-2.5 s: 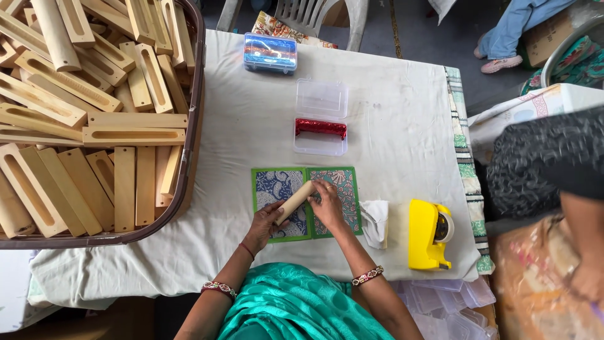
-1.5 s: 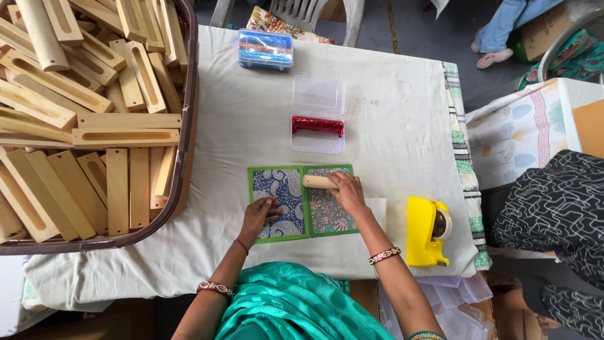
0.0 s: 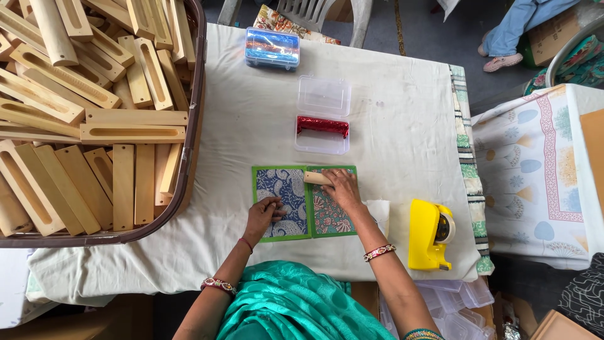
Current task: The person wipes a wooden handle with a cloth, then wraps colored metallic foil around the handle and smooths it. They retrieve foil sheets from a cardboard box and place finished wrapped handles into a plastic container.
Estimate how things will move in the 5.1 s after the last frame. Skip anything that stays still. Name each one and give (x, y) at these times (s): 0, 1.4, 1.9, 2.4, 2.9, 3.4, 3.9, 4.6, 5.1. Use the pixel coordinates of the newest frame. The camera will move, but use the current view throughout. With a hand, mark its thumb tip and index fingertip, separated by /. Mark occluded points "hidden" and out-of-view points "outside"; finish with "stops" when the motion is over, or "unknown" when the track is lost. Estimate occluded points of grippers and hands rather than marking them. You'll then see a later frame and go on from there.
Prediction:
left hand: (274, 203)/(280, 198) (200, 315)/(197, 306) outside outside outside outside outside outside outside
right hand: (322, 188)/(323, 170) (303, 218)/(303, 202) (303, 209)/(304, 196) (303, 205)/(306, 195) (304, 205)/(305, 194) (305, 205)/(305, 193) (307, 200)/(308, 190) (298, 206)/(296, 190) outside

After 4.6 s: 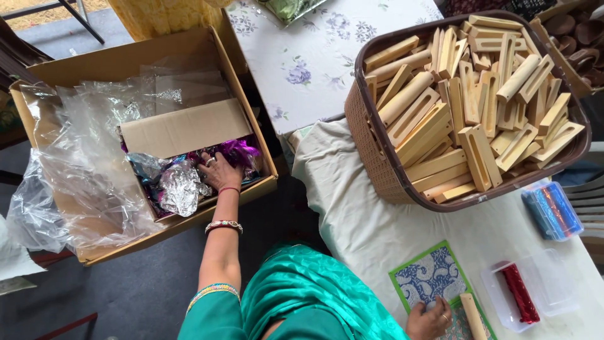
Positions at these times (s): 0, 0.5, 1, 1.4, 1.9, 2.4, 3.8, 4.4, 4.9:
purple foil sheet with silver back: (236, 153) (217, 159) (225, 144) (243, 142) (274, 160) (282, 166) hidden hidden hidden
crumpled silver foil sheet: (181, 187) (181, 187) (167, 180) stops
blue foil sheet: (146, 168) (146, 168) (146, 168) (146, 168) (146, 168) (146, 168) (146, 168) (146, 168) (233, 153)
orange and silver foil sheet: hidden hidden hidden hidden hidden hidden (225, 165) (224, 166) (269, 151)
left hand: (240, 161)/(219, 154) (217, 185)/(214, 180) (209, 173)/(202, 159) (223, 175)/(205, 151) (212, 171)/(201, 151) (202, 164)/(191, 146) (202, 174)/(204, 170) (204, 173)/(206, 164) (210, 171)/(208, 164)
right hand: (422, 304)/(437, 298) (266, 199)/(269, 174) (202, 199)/(195, 172) (256, 151)/(255, 147) (324, 159)/(314, 152) (330, 162)/(322, 155) (238, 174)/(234, 171) (245, 159)/(244, 159) (300, 155)/(296, 153)

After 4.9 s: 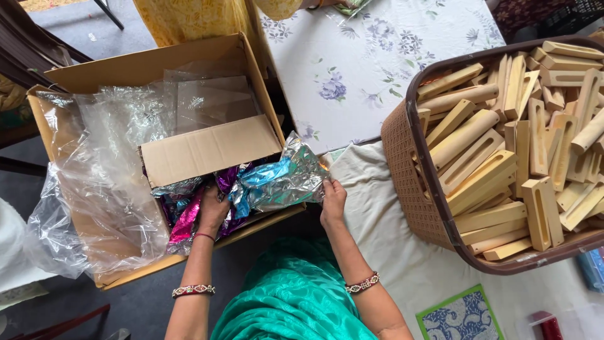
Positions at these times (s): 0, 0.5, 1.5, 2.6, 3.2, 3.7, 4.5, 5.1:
purple foil sheet with silver back: hidden hidden hidden hidden (293, 185) (310, 189) (279, 166) (238, 187)
crumpled silver foil sheet: (182, 219) (182, 219) (182, 219) (182, 219) (182, 219) (182, 219) (182, 219) (208, 220)
blue foil sheet: (257, 179) (221, 192) (245, 181) (221, 194) (222, 193) (231, 191) (238, 189) (182, 179)
orange and silver foil sheet: (294, 178) (316, 183) (263, 209) (260, 192) (260, 192) (260, 192) hidden hidden
left hand: (230, 191)/(228, 182) (231, 195)/(229, 189) (252, 198)/(245, 195) (233, 207)/(227, 195) (235, 198)/(232, 190) (244, 195)/(235, 186) (250, 197)/(245, 184) (254, 206)/(243, 193)
right hand: (326, 178)/(322, 177) (358, 181)/(354, 181) (258, 192)/(259, 188) (282, 181)/(283, 180) (308, 191)/(310, 189) (352, 198)/(352, 197) (299, 190)/(308, 165) (273, 193)/(267, 181)

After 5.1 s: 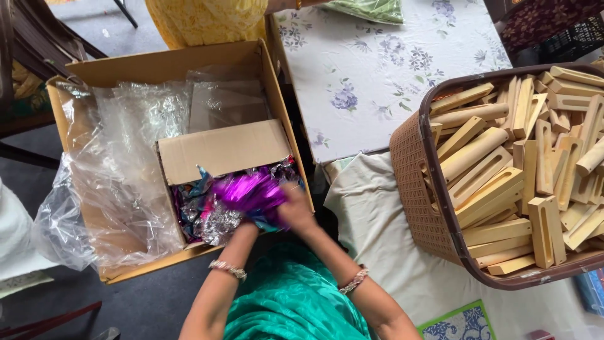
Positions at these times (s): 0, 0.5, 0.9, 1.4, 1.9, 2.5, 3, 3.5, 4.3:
purple foil sheet with silver back: (250, 193) (248, 183) (323, 154) (403, 254) outside outside outside outside outside
left hand: (261, 212)/(251, 198) (284, 221)/(284, 211) (285, 213)/(278, 215) (283, 197)/(274, 198) (452, 337)/(454, 331) (437, 339)/(440, 335) (437, 325)/(437, 325) (433, 336)/(428, 337) (434, 339)/outside
right hand: (282, 200)/(278, 189) (270, 188)/(270, 185) (343, 162)/(340, 157) (420, 272)/(401, 267) outside outside outside outside outside

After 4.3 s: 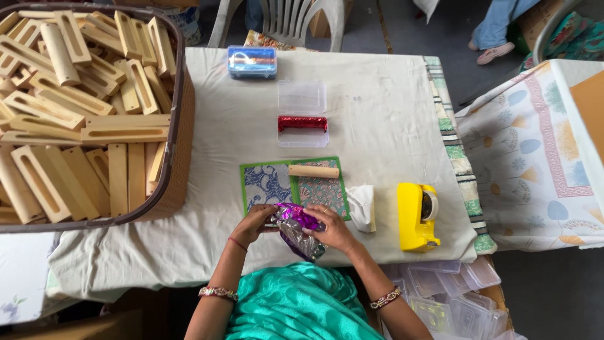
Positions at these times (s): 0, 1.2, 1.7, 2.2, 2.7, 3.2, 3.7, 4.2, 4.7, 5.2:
purple foil sheet with silver back: (298, 229) (299, 225) (299, 235) (297, 240) (294, 237) (293, 223) (295, 221) (290, 220) (280, 198) (282, 204)
left hand: (277, 207)/(280, 213) (269, 212)/(275, 213) (275, 200)/(281, 207) (278, 205)/(281, 214) (279, 206)/(275, 220) (259, 204)/(265, 211) (272, 219)/(270, 213) (268, 220)/(268, 223) (254, 220)/(254, 216) (275, 224)/(283, 213)
right hand: (304, 231)/(303, 210) (335, 204)/(339, 211) (294, 215)/(297, 194) (292, 204)/(290, 207) (292, 201)/(290, 204) (315, 183)/(313, 187) (305, 188)/(307, 192) (302, 192)/(314, 177) (274, 228)/(278, 186) (284, 234)/(282, 205)

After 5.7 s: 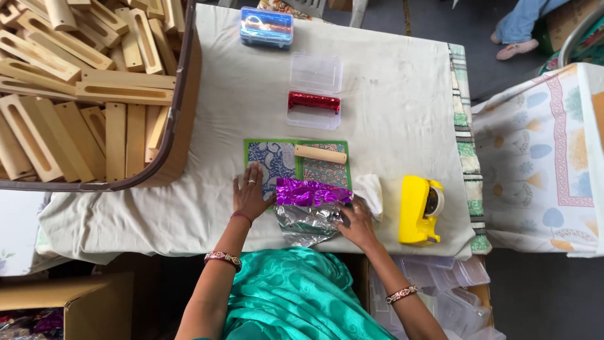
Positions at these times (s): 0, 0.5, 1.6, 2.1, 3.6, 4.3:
purple foil sheet with silver back: (311, 206) (279, 198) (286, 204) (298, 205) (291, 201) (289, 202)
left hand: (277, 196)/(259, 166) (297, 212)/(302, 202) (305, 198)/(302, 177) (304, 192)/(294, 182) (309, 200)/(291, 177) (298, 196)/(294, 186)
right hand: (337, 223)/(338, 202) (293, 208)/(290, 197) (319, 205)/(323, 206) (344, 218)/(344, 222) (327, 208)/(332, 212) (323, 202)/(327, 200)

